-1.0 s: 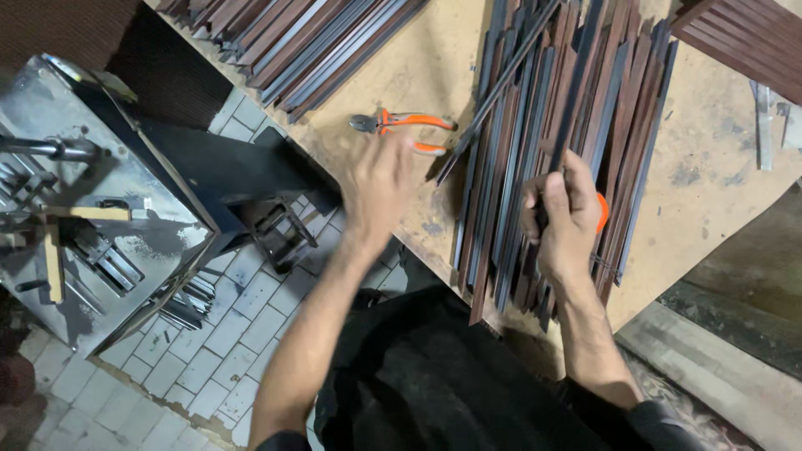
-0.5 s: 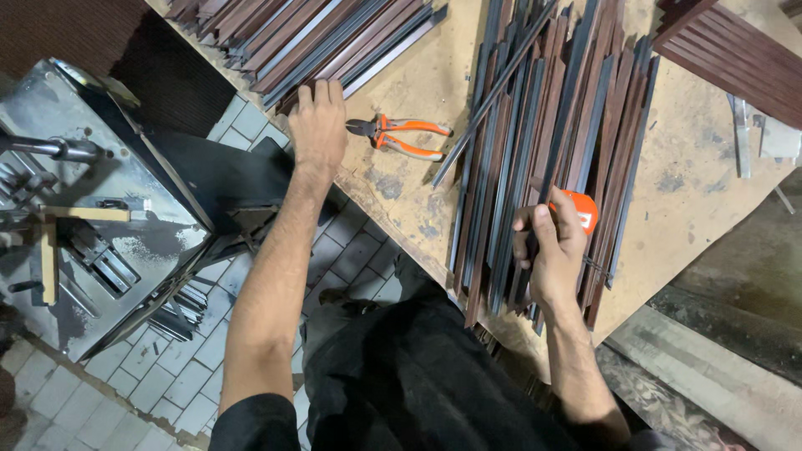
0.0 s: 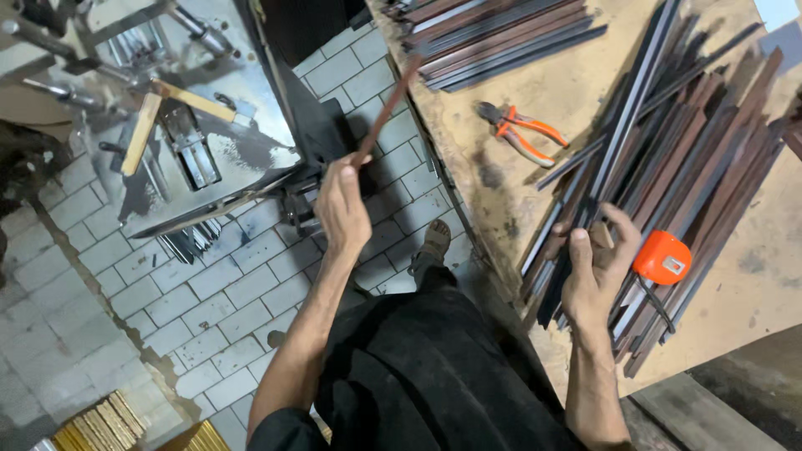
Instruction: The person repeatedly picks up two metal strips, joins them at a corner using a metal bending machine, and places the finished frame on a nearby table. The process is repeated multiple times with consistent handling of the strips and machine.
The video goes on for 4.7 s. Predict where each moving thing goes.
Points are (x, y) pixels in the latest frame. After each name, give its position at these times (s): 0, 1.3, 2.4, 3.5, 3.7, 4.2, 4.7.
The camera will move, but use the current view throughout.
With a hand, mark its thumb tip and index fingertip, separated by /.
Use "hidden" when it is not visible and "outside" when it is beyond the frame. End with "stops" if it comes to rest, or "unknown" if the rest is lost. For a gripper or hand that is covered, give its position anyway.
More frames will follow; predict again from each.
long brown and black frame strip: (618, 150) (316, 198) (293, 152) (287, 140) (283, 141) (287, 142) (274, 139)
short brown frame strip: (386, 110) (118, 305) (167, 187) (165, 176) (164, 178) (155, 179) (170, 176)
left hand: (350, 170)/(358, 160) (128, 316)/(129, 310) (172, 209)/(154, 183) (176, 185)/(157, 169) (176, 185)/(159, 167) (177, 157)/(161, 142) (189, 158)/(175, 147)
right hand: (579, 234)/(590, 211) (342, 245)/(348, 218) (286, 152)/(266, 131) (271, 141)/(251, 119) (266, 138)/(250, 122) (264, 137)/(240, 116) (253, 135)/(227, 114)

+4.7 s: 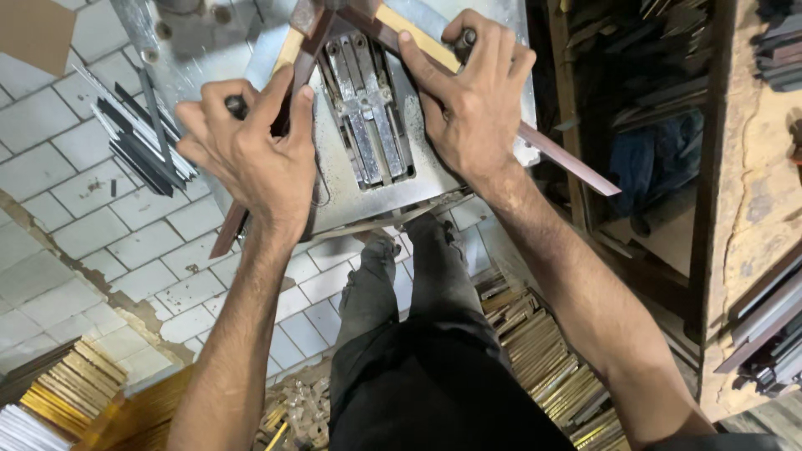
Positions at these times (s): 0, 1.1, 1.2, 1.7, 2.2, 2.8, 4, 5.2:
long brown and black frame strip: (482, 103) (493, 96) (451, 84) outside outside stops
short brown frame strip: (276, 128) (262, 120) (273, 109) hidden hidden hidden hidden hidden
long black frame strip: outside outside outside outside outside outside (685, 176) (651, 203)
short brown frame strip: hidden hidden hidden hidden (795, 37) outside (375, 234) (463, 259)
left hand: (307, 100)/(286, 78) (299, 76)/(279, 51) (299, 98)/(283, 71) (466, 253)/(461, 235) (676, 105)/(686, 84) outside (396, 305)/(392, 291) (471, 318)/(452, 292)
right hand: (426, 81)/(408, 41) (440, 115)/(447, 43) (499, 156)/(505, 96) (771, 248)/outside outside outside (550, 272)/(572, 248) (539, 258)/(570, 242)

